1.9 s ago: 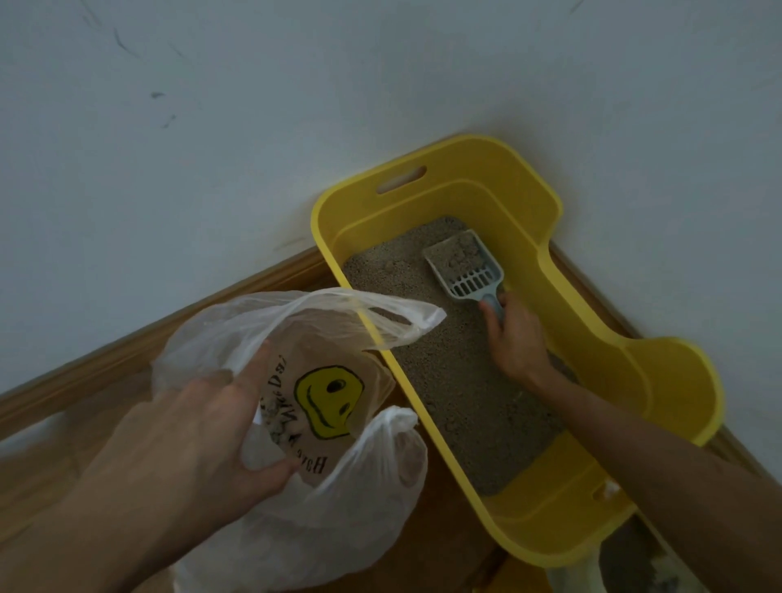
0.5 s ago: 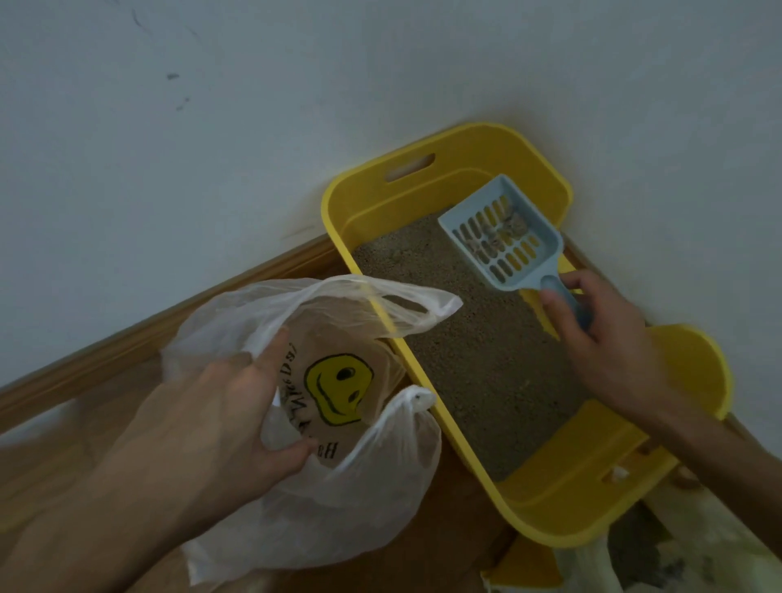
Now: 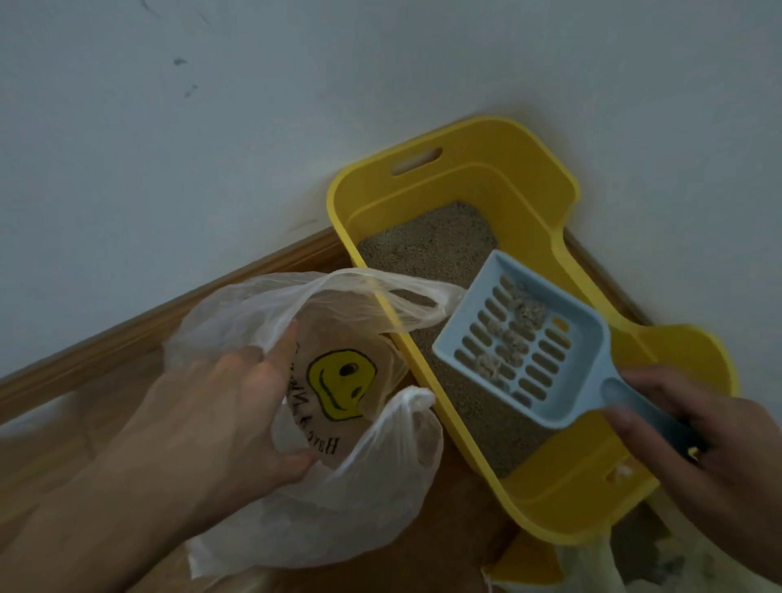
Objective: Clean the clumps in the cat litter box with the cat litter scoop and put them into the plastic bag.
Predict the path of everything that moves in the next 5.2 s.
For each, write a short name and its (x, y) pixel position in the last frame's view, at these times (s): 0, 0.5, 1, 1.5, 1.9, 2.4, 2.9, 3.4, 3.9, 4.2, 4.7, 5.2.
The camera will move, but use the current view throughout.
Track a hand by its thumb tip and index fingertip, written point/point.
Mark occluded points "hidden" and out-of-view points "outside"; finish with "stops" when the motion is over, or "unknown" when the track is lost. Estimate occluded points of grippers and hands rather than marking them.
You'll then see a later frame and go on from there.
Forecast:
light blue litter scoop: (547, 359) (480, 408) (412, 382) (331, 362) (344, 330) (435, 382) (599, 305) (545, 441) (517, 430) (491, 401) (448, 352) (444, 315)
white smiley-face plastic bag: (318, 413) (305, 413) (307, 415) (303, 418) (301, 420) (311, 420) (317, 416) (321, 419) (324, 416) stops
left hand: (339, 441)/(310, 290) (330, 438)/(300, 294) (340, 437)/(308, 295) (334, 436)/(300, 294) (328, 440)/(300, 311) (334, 445)/(299, 301) (314, 464)/(299, 317) (320, 453)/(306, 311) (324, 450)/(309, 313) (339, 445)/(321, 311) (335, 460)/(309, 317) (337, 451)/(301, 319)
right hand: (621, 407)/(591, 385) (540, 438)/(520, 409) (463, 416)/(461, 390) (410, 414)/(388, 371) (419, 368)/(406, 336) (487, 396)/(479, 381) (674, 305)/(648, 304) (557, 432)/(582, 436) (533, 430)/(560, 448) (508, 409)/(515, 412) (461, 364)/(462, 364) (435, 331)/(443, 332)

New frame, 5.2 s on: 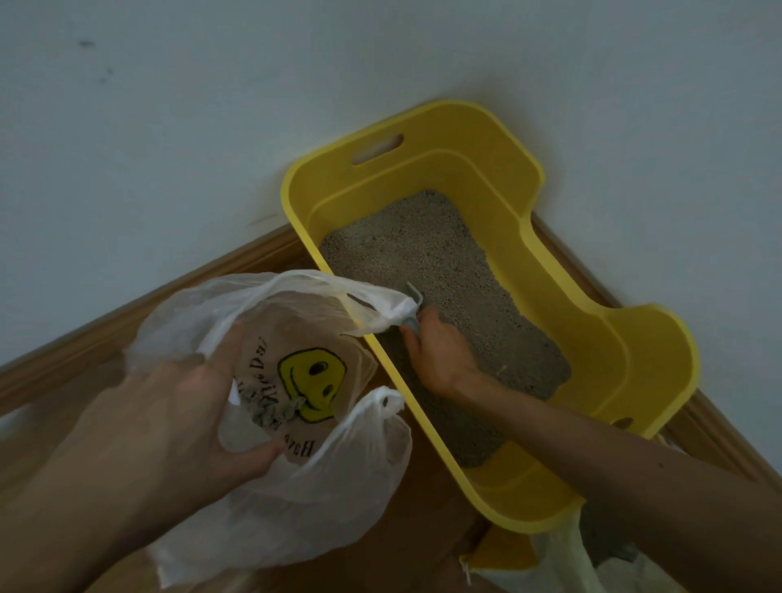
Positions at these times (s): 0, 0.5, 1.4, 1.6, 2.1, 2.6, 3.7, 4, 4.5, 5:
light blue litter scoop: (413, 306) (390, 279) (436, 264) (438, 260) (427, 276) (443, 267) (456, 411) (410, 393) (354, 377) (318, 376)
white smiley-face plastic bag: (281, 416) (275, 415) (272, 417) (270, 419) (269, 418) (268, 419) (264, 419) (256, 418) (249, 417) (254, 424)
left hand: (289, 451)/(252, 317) (279, 461)/(239, 315) (274, 455)/(238, 314) (271, 456)/(237, 317) (266, 457)/(233, 317) (271, 464)/(239, 311) (287, 451)/(238, 301) (281, 451)/(228, 300) (275, 449)/(225, 300) (284, 449)/(239, 310)
right hand: (404, 322)/(414, 322) (388, 299)/(400, 300) (450, 297)/(453, 299) (453, 295)/(457, 297) (445, 314)/(448, 314) (467, 306)/(466, 305) (518, 460)/(502, 432) (453, 430)/(453, 418) (407, 406)/(407, 393) (364, 408)/(370, 382)

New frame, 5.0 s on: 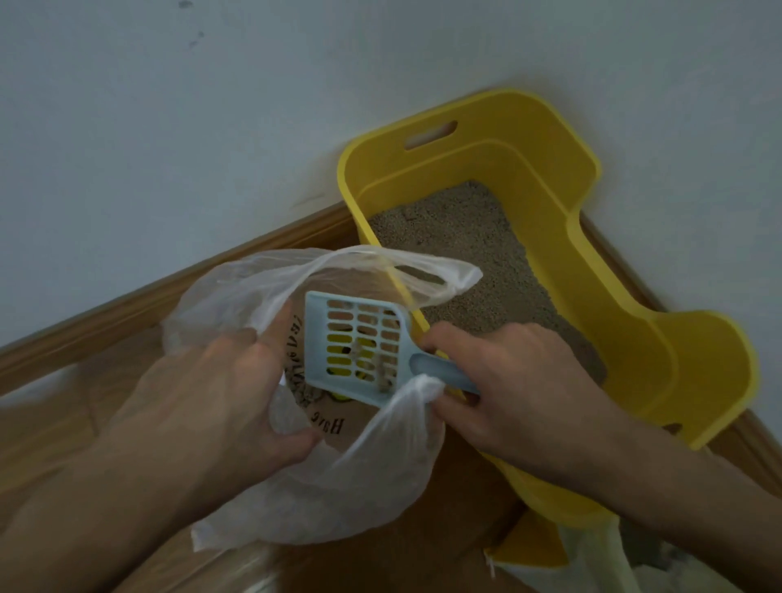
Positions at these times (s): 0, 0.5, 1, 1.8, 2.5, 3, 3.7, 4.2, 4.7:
light blue litter scoop: (376, 352) (344, 324) (372, 346) (610, 361) (547, 338) (495, 298) (437, 255) (434, 245) (428, 235)
white smiley-face plastic bag: (315, 394) (301, 397) (307, 393) (317, 392) (325, 388) (330, 389) (327, 389) (320, 391) (313, 393)
left hand: (341, 421)/(306, 280) (328, 424)/(289, 281) (332, 416)/(294, 282) (324, 440)/(312, 285) (336, 431)/(309, 275) (334, 409)/(301, 266) (326, 437)/(292, 285) (313, 450)/(279, 287) (304, 442)/(267, 285)
right hand: (423, 387)/(427, 362) (418, 370)/(417, 350) (432, 405)/(434, 366) (762, 390)/(669, 368) (576, 346)/(576, 356) (513, 307)/(515, 317) (449, 264)/(452, 277) (446, 256)/(455, 270) (448, 264)/(454, 274)

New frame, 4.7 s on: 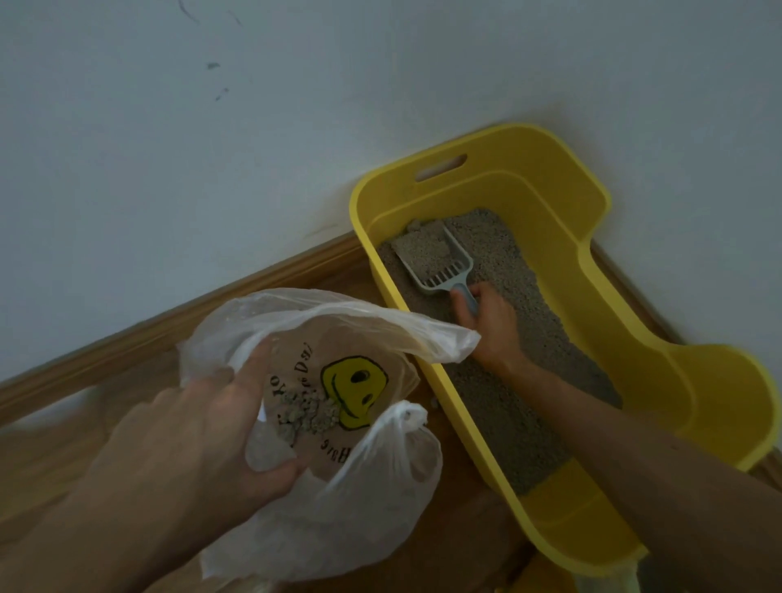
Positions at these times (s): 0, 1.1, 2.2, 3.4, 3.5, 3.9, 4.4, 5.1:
light blue litter scoop: (437, 263) (439, 253) (494, 289) (477, 436) (458, 424) (426, 376) (381, 380) (352, 359)
white smiley-face plastic bag: (320, 428) (308, 432) (316, 433) (312, 434) (308, 432) (303, 423) (305, 428) (307, 431)
left hand: (310, 480)/(279, 319) (294, 482)/(267, 326) (302, 478)/(272, 319) (333, 477)/(297, 319) (331, 479)/(299, 313) (325, 475)/(294, 338) (338, 467)/(303, 334) (334, 465)/(299, 339)
right hand: (456, 291)/(463, 301) (457, 283)/(462, 295) (520, 329)/(517, 335) (545, 500)/(527, 469) (514, 464)/(509, 459) (477, 409)/(478, 407) (401, 388)/(421, 373) (429, 414)/(422, 383)

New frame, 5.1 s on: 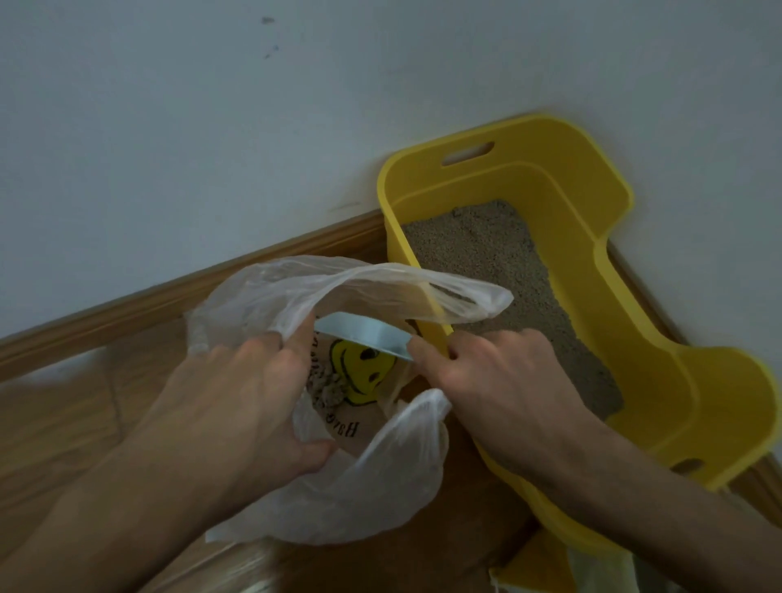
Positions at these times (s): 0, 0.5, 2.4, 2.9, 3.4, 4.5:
light blue litter scoop: (371, 334) (465, 387) (535, 305) (505, 261) (489, 252) (492, 233)
white smiley-face plastic bag: (328, 399) (332, 397) hidden (356, 389) (351, 392) (348, 395)
right hand: (445, 392)/(440, 361) (519, 413)/(492, 405) (552, 319)/(560, 331) (515, 267)/(522, 274) (499, 257)/(500, 265) (507, 267)/(508, 276)

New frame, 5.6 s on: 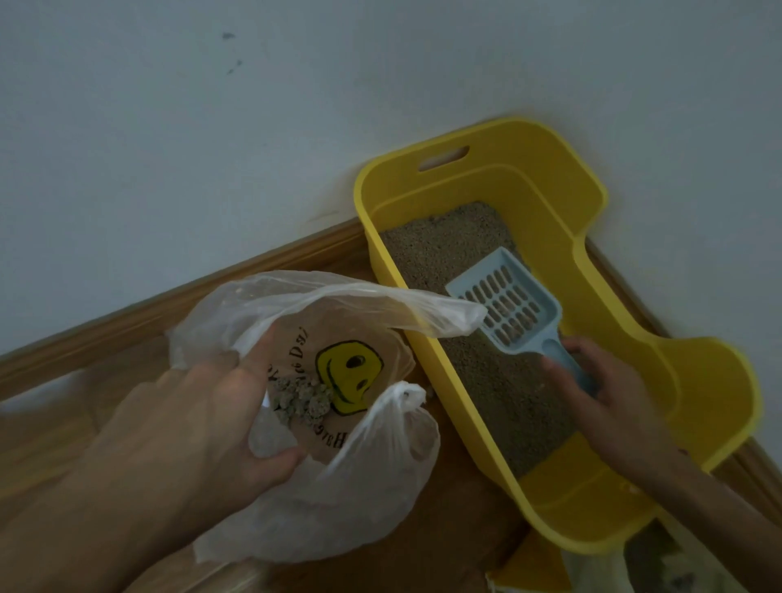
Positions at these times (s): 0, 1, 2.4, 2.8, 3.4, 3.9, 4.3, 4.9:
light blue litter scoop: (516, 312) (467, 410) (342, 341) (353, 343) (474, 317) (555, 300) (528, 370) (471, 325)
white smiley-face plastic bag: (316, 411) (304, 414) (296, 415) (295, 413) (304, 412) (309, 413) (314, 412) (325, 406)
left hand: (322, 458)/(285, 305) (325, 455)/(283, 299) (329, 446)/(295, 306) (323, 447)/(292, 323) (327, 448)/(295, 314) (326, 450)/(286, 299) (324, 453)/(279, 300) (332, 462)/(286, 298)
right hand: (547, 362)/(538, 357) (520, 459)/(506, 441) (421, 381)/(414, 359) (440, 385)/(432, 352) unknown

